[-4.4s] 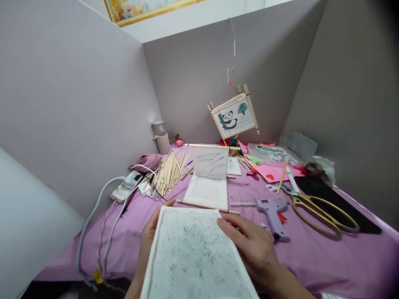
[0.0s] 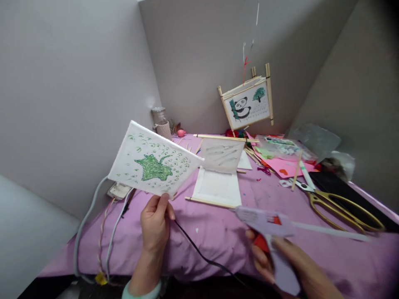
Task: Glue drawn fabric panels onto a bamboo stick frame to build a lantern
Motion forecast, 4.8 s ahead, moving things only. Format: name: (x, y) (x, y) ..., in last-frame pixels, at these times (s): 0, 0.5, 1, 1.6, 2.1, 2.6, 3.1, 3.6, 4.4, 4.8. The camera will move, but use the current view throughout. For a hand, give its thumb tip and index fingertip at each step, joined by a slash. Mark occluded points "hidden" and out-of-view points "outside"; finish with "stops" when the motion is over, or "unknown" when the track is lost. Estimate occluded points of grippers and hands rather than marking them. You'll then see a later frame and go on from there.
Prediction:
fabric panel with green leaf drawing: (153, 164) (154, 164) (141, 168) (139, 168) (139, 167) stops
purple hot glue gun: (271, 235) (273, 215) (225, 201) (221, 203) (221, 202) (220, 202) (222, 203) (228, 205) (234, 208) (239, 209)
right hand: (269, 237)/(251, 239) (260, 208)/(245, 216) (216, 188)/(212, 211) (209, 191)/(207, 213) (209, 191)/(208, 214) (210, 190)/(208, 213) (210, 192)/(209, 213) (215, 194)/(214, 216) (222, 196)/(222, 221) (227, 199)/(226, 223)

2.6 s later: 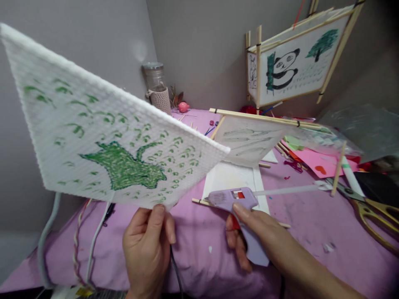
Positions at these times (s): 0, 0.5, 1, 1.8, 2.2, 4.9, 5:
purple hot glue gun: (241, 211) (243, 213) (254, 219) (266, 228) (274, 230) (315, 252) (305, 247)
right hand: (233, 200)/(227, 232) (233, 203)/(228, 233) (242, 209)/(236, 239) (254, 214)/(250, 249) (262, 219)/(258, 253) (302, 236)/(296, 275) (292, 232)/(287, 271)

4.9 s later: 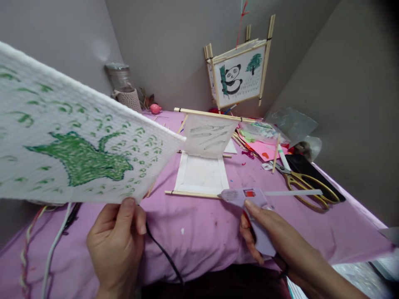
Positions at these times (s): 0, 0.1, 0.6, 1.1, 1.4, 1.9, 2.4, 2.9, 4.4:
fabric panel with green leaf drawing: hidden (78, 151) (83, 150) (84, 151) (85, 151) (97, 150) (185, 155) (217, 164) (206, 170)
purple hot glue gun: (251, 208) (245, 206) (219, 200) (205, 198) (220, 202) (256, 209) (270, 209) (266, 202) (266, 202)
right hand: (244, 200)/(243, 230) (238, 199)/(237, 229) (211, 193)/(213, 223) (197, 191)/(202, 218) (212, 195)/(216, 226) (244, 206)/(247, 233) (262, 220)/(279, 227) (250, 190)/(252, 191) (235, 186)/(241, 195)

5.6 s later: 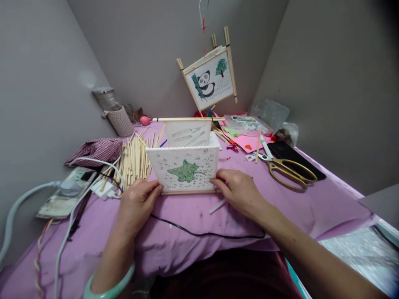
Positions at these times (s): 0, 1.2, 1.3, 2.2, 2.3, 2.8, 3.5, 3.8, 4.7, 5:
loose bamboo stick: hidden hidden hidden hidden hidden hidden hidden (156, 174) (153, 173) (123, 153)
left hand: (161, 187)/(162, 187) (159, 186)/(163, 187) (158, 186)/(164, 185) (159, 187)/(162, 187) (159, 187)/(162, 187) (160, 188)/(162, 186) (160, 187)/(163, 187) (159, 188)/(163, 187) (148, 183)/(152, 183) (137, 179)/(137, 173)

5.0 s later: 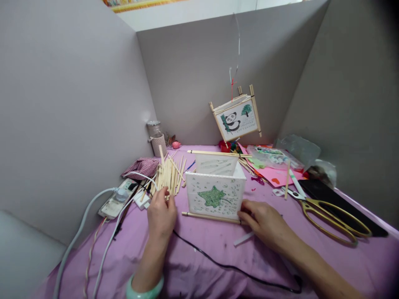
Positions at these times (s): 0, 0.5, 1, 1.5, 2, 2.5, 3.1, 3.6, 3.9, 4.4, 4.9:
fabric panel with green leaf drawing: (214, 197) (214, 197) (214, 197) (213, 197) (212, 197) (216, 199) (214, 197) (212, 197) (211, 197) (216, 182) (235, 166)
bamboo lantern frame with fabric panels: (216, 166) (216, 170) (216, 167) (216, 167) (215, 167) (214, 168) (213, 167) (215, 169) (215, 168) (225, 152) (222, 138)
loose bamboo stick: (164, 172) (179, 197) stops
left hand: (171, 196)/(171, 190) (187, 162)/(192, 157) (192, 154)/(195, 153) (193, 155)/(194, 151) (192, 155)/(193, 151) (177, 166)/(183, 160) (190, 207)/(191, 208) (190, 212)/(190, 210) (187, 213)/(186, 214) (186, 187)/(181, 185) (200, 154)/(198, 151)
right hand: (241, 211)/(239, 216) (241, 211)/(240, 218) (242, 212)/(239, 215) (261, 219)/(260, 221) (254, 174)/(254, 176) (220, 155)/(223, 157) (221, 154)/(223, 156) (223, 152)/(222, 155) (225, 152)/(224, 156) (234, 144)/(234, 145) (256, 150)/(253, 153)

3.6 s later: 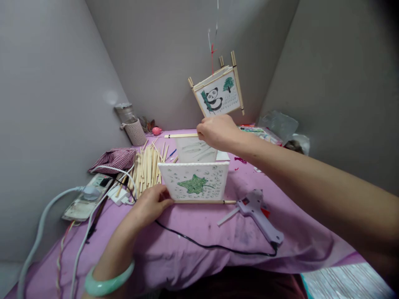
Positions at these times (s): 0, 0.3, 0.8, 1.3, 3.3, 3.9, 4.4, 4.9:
fabric panel with green leaf drawing: (195, 183) (193, 182) (198, 166) (216, 147) (228, 180) (223, 183) (236, 181) (215, 176)
bamboo lantern frame with fabric panels: (196, 153) (196, 152) (205, 134) (200, 118) (216, 143) (207, 142) (218, 142) (210, 141)
left hand: (172, 200)/(173, 199) (169, 202)/(169, 203) (164, 176)/(158, 175) (173, 136)/(172, 134) (190, 163)/(190, 155) (193, 175)/(198, 168) (189, 173)/(192, 167) (185, 167)/(180, 161)
right hand: (203, 133)/(203, 137) (206, 133)/(205, 137) (215, 123)/(215, 125) (238, 128)/(235, 132) (241, 141)/(240, 145) unknown

